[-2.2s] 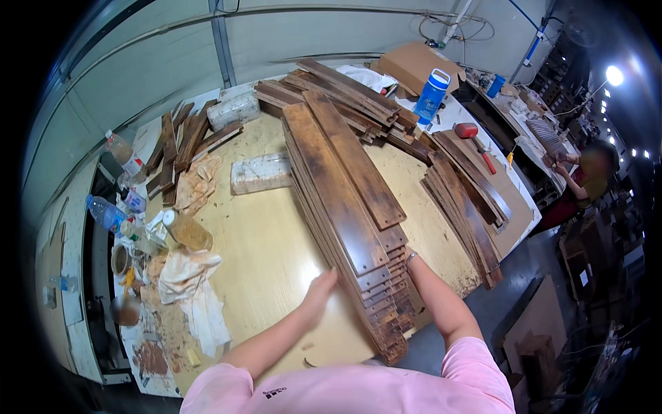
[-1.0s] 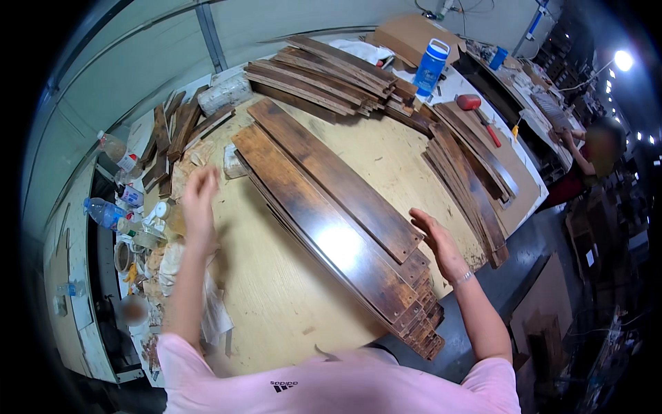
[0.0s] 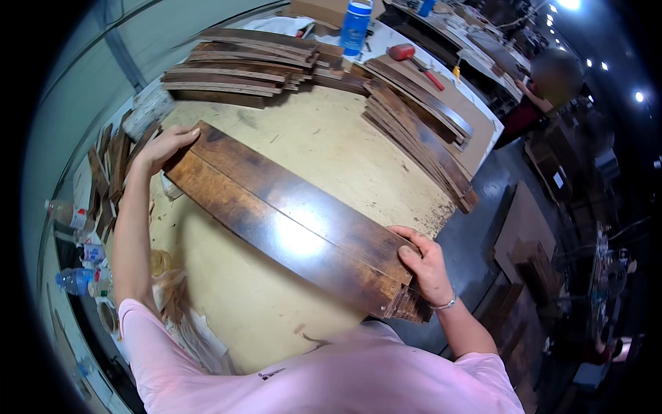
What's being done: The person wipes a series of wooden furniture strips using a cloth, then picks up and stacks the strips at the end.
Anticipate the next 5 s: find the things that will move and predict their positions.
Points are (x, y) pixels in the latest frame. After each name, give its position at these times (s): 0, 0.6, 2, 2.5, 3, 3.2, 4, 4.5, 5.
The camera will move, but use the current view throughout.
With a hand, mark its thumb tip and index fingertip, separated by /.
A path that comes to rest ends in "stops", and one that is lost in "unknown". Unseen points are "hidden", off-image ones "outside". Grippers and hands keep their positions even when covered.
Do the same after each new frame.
stack of brown wooden strips: (300, 197) (322, 225) (336, 251) (342, 239) (314, 267) (310, 266) (241, 304) (238, 299) (245, 284)
stack of brown wooden strips: (277, 236) (290, 261) (314, 287) (326, 283) (332, 311) (343, 305) (283, 284) (286, 286) (306, 289)
right hand: (402, 249)/(391, 230) (441, 280)/(431, 281) (420, 284)/(404, 286) (423, 273)/(407, 277) (405, 248)/(393, 255) (388, 229)/(379, 234) (218, 201)/(223, 209) (288, 218)/(289, 227) (345, 293)/(322, 307)

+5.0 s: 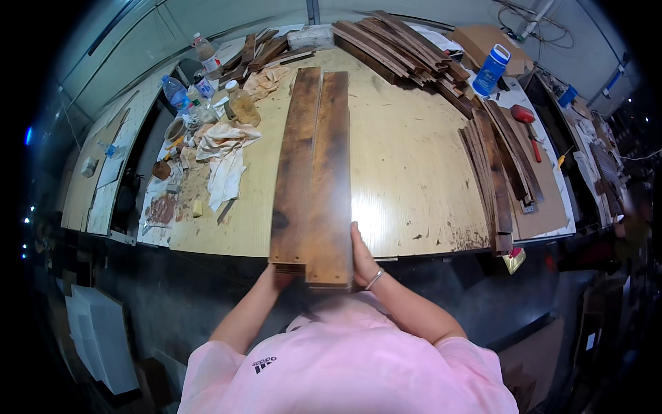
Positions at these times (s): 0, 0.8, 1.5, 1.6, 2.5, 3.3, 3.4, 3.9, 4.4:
stack of brown wooden strips: (295, 160) (328, 171) (331, 169) (330, 167) (306, 162) (289, 172) (288, 175) stops
stack of brown wooden strips: (331, 176) (361, 178) (375, 180) (375, 178) (362, 181) stops
left hand: (288, 236)/(306, 229) (318, 259)/(323, 242) (340, 267)/(335, 245) (339, 267)/(334, 246) (314, 268)/(311, 253) (293, 275)/(274, 229) (294, 275)/(275, 230) (290, 269)/(269, 228) (290, 271)/(270, 230)
right hand: (353, 223)/(328, 228) (397, 236)/(381, 232) (380, 267)/(378, 260) (379, 268)/(378, 261) (313, 283)/(334, 250) (298, 250)/(315, 217) (298, 250)/(315, 218) (305, 251)/(316, 222) (314, 251)/(316, 227)

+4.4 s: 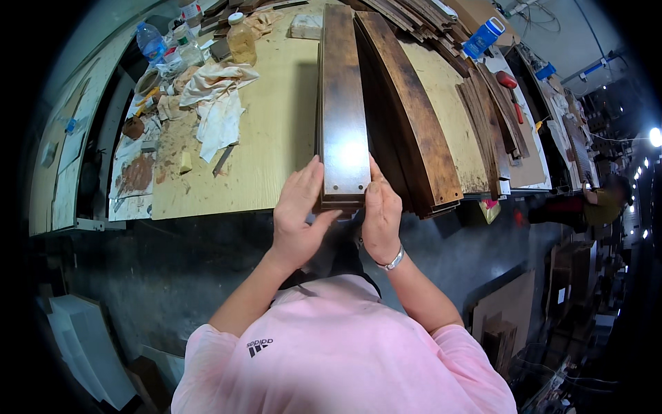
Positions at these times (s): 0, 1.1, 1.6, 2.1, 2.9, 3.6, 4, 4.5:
stack of brown wooden strips: (343, 103) (345, 103) (342, 102) (343, 101) (342, 96) (343, 93) (337, 93) (339, 87)
left hand: (333, 213)/(318, 163) (334, 207)/(321, 173) (332, 193)/(320, 158) (331, 207)/(317, 169) (333, 205)/(321, 179) (307, 195)/(308, 185) (324, 211)/(318, 191) (322, 206)/(314, 181)
right hand: (373, 184)/(365, 160) (352, 189)/(361, 158) (363, 166)/(363, 141) (361, 183)/(362, 160) (351, 179)/(357, 179) (331, 176)/(345, 178) (342, 188)/(348, 175) (353, 185)/(354, 174)

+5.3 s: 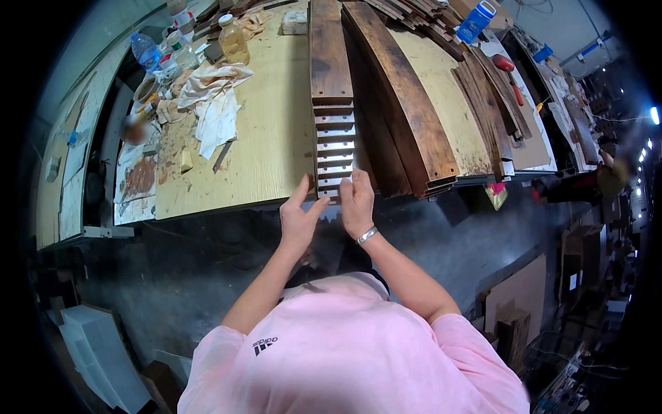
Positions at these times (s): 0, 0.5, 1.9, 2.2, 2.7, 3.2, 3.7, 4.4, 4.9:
stack of brown wooden strips: (330, 78) (330, 76) (331, 66) (330, 65) (330, 70) (328, 67) (321, 58) stops
stack of brown wooden strips: (398, 100) (398, 100) (398, 100) (398, 100) (398, 100) (398, 100) (398, 100) (338, 109) (377, 99)
left hand: (325, 199)/(312, 177) (326, 201)/(315, 181) (325, 192)/(309, 159) (324, 190)/(311, 154) (324, 213)/(313, 179) (322, 199)/(313, 178) (362, 211)/(358, 185) (330, 150)/(341, 153) (354, 145)/(354, 147)
right hand: (342, 176)/(345, 171) (337, 176)/(343, 173) (336, 162)/(345, 146) (330, 166)/(343, 145) (333, 208)/(344, 173) (330, 199)/(342, 167) (408, 218)/(416, 198) (367, 136)/(357, 135) (392, 132)/(382, 134)

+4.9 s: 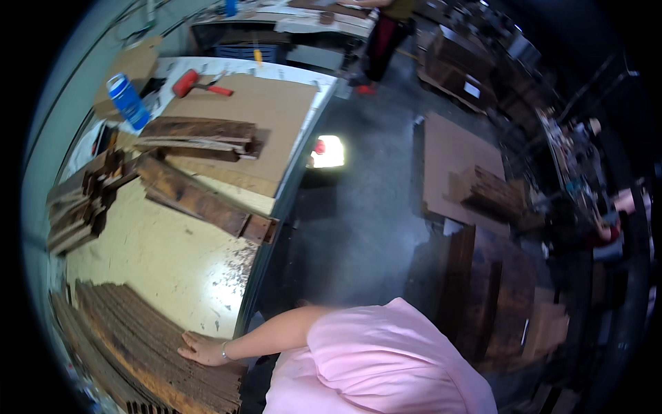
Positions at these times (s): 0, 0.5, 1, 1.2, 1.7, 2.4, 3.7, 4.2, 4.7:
stack of brown wooden strips: (150, 347) (149, 349) (143, 381) (143, 390) (149, 396) (146, 387) (140, 378) (135, 367) (133, 363)
left hand: (187, 375)/(191, 361) (174, 395)/(172, 377) (209, 409)/(177, 395) (217, 406)/(180, 396) (226, 408)/(194, 400) (232, 397)/(201, 393) (234, 390)/(209, 388) (232, 385)/(209, 379) (229, 382)/(212, 380)
right hand: (179, 351)/(185, 332) (179, 375)/(168, 346) (207, 400)/(179, 367) (204, 393)/(179, 364) (212, 393)/(188, 372) (203, 382)/(207, 367) (225, 380)/(223, 365) (227, 376)/(220, 362) (226, 375)/(223, 363)

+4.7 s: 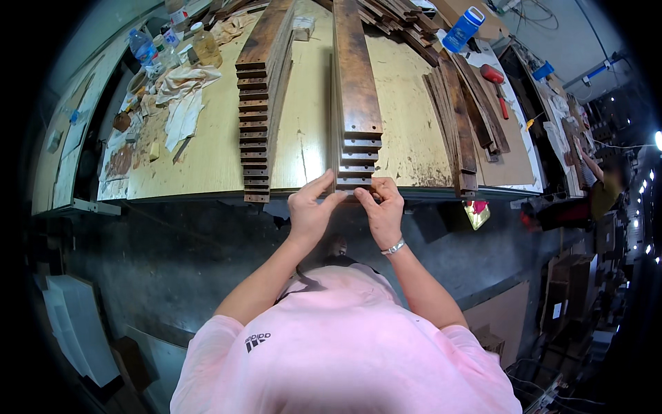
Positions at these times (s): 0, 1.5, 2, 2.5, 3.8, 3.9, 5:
right hand: (356, 188)/(362, 182) (362, 186)/(359, 190) (357, 193)/(358, 186) (354, 194)/(358, 179) (350, 191)/(353, 182) (350, 191)/(353, 182) (344, 204)/(352, 182)

